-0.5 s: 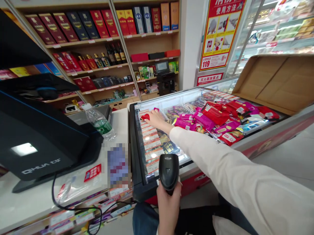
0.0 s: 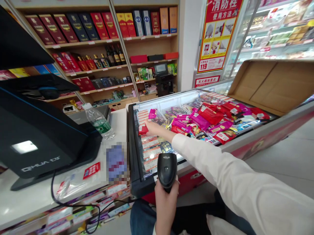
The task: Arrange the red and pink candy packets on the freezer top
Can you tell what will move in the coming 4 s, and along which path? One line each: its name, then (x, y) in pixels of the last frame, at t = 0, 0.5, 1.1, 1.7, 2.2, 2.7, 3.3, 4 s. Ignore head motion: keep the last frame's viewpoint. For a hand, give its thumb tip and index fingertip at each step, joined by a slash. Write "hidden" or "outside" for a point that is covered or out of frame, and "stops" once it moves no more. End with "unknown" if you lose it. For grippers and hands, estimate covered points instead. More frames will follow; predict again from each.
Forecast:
black barcode scanner: (167, 170) (175, 168) (181, 162) (177, 164) (167, 163) (166, 163) (203, 177) (234, 196)
red candy packet: (143, 130) (174, 135) (178, 136) (185, 119) stops
pink candy packet: (153, 114) (153, 114) (153, 114) (153, 114) (153, 114) (175, 125) (218, 147) (225, 156)
left hand: (176, 176)/(174, 180) (186, 177)/(183, 181) (193, 172)/(189, 174) (189, 173)/(185, 178) (177, 169)/(176, 175) (175, 167)/(175, 176) (215, 189)/(207, 187) (256, 221)/(240, 209)
right hand: (147, 133)/(144, 126) (168, 143)/(171, 132) (176, 144)/(177, 133) (183, 124)/(186, 119) (157, 111)/(158, 112) unknown

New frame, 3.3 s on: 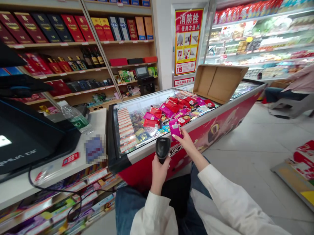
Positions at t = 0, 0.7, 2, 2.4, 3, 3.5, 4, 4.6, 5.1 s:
black barcode scanner: (162, 149) (179, 155) (194, 153) (201, 155) (189, 153) (188, 153) (191, 151) (191, 152) (195, 146)
pink candy packet: (175, 129) (180, 134) (168, 128) (171, 127) (168, 130) (168, 130) (123, 122) (121, 122) (121, 122)
left hand: (169, 154)/(166, 156) (188, 165)/(183, 163) (186, 160)/(188, 150) (172, 131)/(167, 128) (174, 130)/(164, 130) (172, 131)/(163, 131) (129, 120)/(122, 120) (150, 132)/(151, 123) (171, 136)/(175, 133)
right hand: (172, 133)/(175, 128) (176, 141)/(179, 134) (189, 157)/(184, 152) (193, 157)/(193, 161) (187, 162)/(188, 163) (187, 163)/(189, 165) (187, 157)/(191, 160) (187, 158)/(191, 162) (191, 151)/(193, 159)

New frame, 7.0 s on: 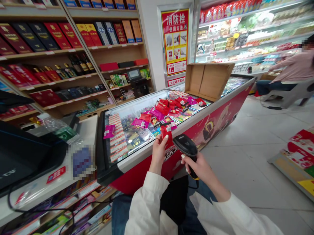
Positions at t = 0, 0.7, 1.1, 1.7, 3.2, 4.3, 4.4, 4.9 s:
black barcode scanner: (186, 147) (186, 149) (185, 150) (183, 151) (172, 147) (175, 149) (173, 149) (159, 139)
pink candy packet: (140, 123) (140, 123) (140, 123) (144, 129) (136, 126) (111, 129) stops
red candy packet: (146, 117) (146, 117) (146, 117) (146, 117) (146, 117) (141, 124) (141, 126) (144, 127)
red candy packet: (166, 132) (154, 133) (117, 128) (107, 130) stops
left hand: (168, 135)/(166, 133) (151, 131)/(150, 131) (119, 131)/(114, 124) (140, 134)/(142, 130) (139, 127)/(134, 124) (146, 125)/(143, 125) (145, 125)/(141, 124) (148, 130)/(142, 127)
right hand: (180, 155)/(184, 160) (181, 157)/(184, 163) (178, 158)/(183, 166) (177, 159)/(181, 166) (167, 156)/(172, 160) (170, 157)/(174, 163) (168, 157)/(173, 162) (155, 147)/(158, 148)

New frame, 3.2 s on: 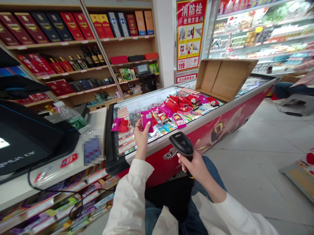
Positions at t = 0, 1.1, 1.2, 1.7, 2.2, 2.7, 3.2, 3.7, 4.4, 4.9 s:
black barcode scanner: (182, 146) (184, 148) (182, 147) (169, 136) (169, 137) (182, 142) (190, 143) (196, 144) (183, 142) (174, 136)
pink candy packet: (147, 121) (123, 121) stops
red candy packet: (153, 120) (150, 119) (150, 120) (154, 123) (155, 122) (136, 121) (126, 125) stops
pink candy packet: (179, 121) (179, 121) (179, 121) (179, 121) (179, 121) (179, 121) (179, 121) (178, 119) (158, 121) (157, 120)
left hand: (148, 122)/(143, 119) (154, 120)/(150, 120) (154, 121)/(149, 119) (156, 126)/(151, 122) (159, 128)/(153, 121) (138, 126)/(135, 121) (160, 121)/(157, 117) (182, 123)/(178, 121) (158, 121)/(160, 122) (160, 126)/(157, 123)
right hand: (176, 153)/(180, 158) (178, 155)/(182, 161) (177, 155)/(181, 161) (164, 144)/(166, 145) (165, 144)/(168, 148) (177, 151)/(181, 156) (185, 151)/(188, 160) (191, 150)/(193, 159) (178, 150)/(181, 155) (169, 144)/(173, 148)

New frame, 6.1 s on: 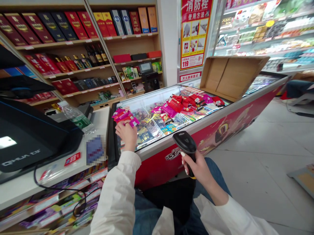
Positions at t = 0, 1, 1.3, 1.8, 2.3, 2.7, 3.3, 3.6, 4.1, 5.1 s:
black barcode scanner: (185, 144) (186, 145) (187, 144) (176, 146) (173, 146) (177, 147) (180, 146) (185, 146) (183, 146) (176, 145)
pink candy packet: (132, 123) (126, 124) stops
red candy packet: (166, 118) (159, 122) (156, 121) (157, 124) (157, 124) (143, 122) (126, 130) stops
pink candy packet: (169, 110) (169, 110) (169, 110) (169, 110) (169, 110) (169, 110) (169, 110) (176, 123) (167, 124) (157, 123)
left hand: (136, 125)/(133, 123) (162, 125)/(159, 123) (155, 119)/(154, 122) (158, 123)/(153, 126) (160, 123)/(154, 126) (146, 127)/(142, 123) (145, 128)/(147, 120) (171, 126)/(176, 117) (169, 131)/(164, 123) (156, 125)/(152, 125)
right hand: (180, 151)/(183, 157) (181, 153)/(185, 159) (182, 152)/(185, 157) (172, 155)/(176, 157) (170, 156)/(173, 157) (173, 156)/(177, 158) (176, 155)/(180, 158) (182, 154)/(186, 158) (179, 154)/(184, 158) (172, 155)/(176, 157)

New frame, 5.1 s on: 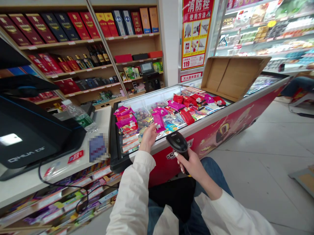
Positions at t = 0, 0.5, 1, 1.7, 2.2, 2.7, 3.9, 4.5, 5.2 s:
black barcode scanner: (177, 144) (174, 145) (180, 145) (187, 142) (195, 141) (184, 138) (184, 141) (191, 141) (186, 144)
pink candy packet: (158, 121) (157, 121) (142, 123) (130, 140) stops
red candy packet: (187, 116) (187, 116) (187, 116) (187, 116) (185, 116) (168, 122) (126, 122) (122, 123) (122, 123)
pink candy packet: (160, 111) (160, 111) (160, 111) (160, 111) (160, 111) (160, 111) (160, 111) (161, 111) (163, 120)
left hand: (158, 124)/(154, 124) (159, 124)/(152, 124) (143, 130)/(141, 123) (170, 124)/(167, 120) (186, 117)/(179, 114) (169, 125)/(166, 118) (123, 127)/(125, 120) (162, 109)/(158, 107) (168, 121)/(163, 120)
right hand: (174, 153)/(178, 155) (172, 154)/(175, 156) (176, 154)/(180, 157) (183, 150)/(187, 154) (190, 148)/(193, 153) (179, 146)/(183, 148) (179, 149)/(183, 153) (186, 149)/(189, 153) (182, 152)/(186, 156)

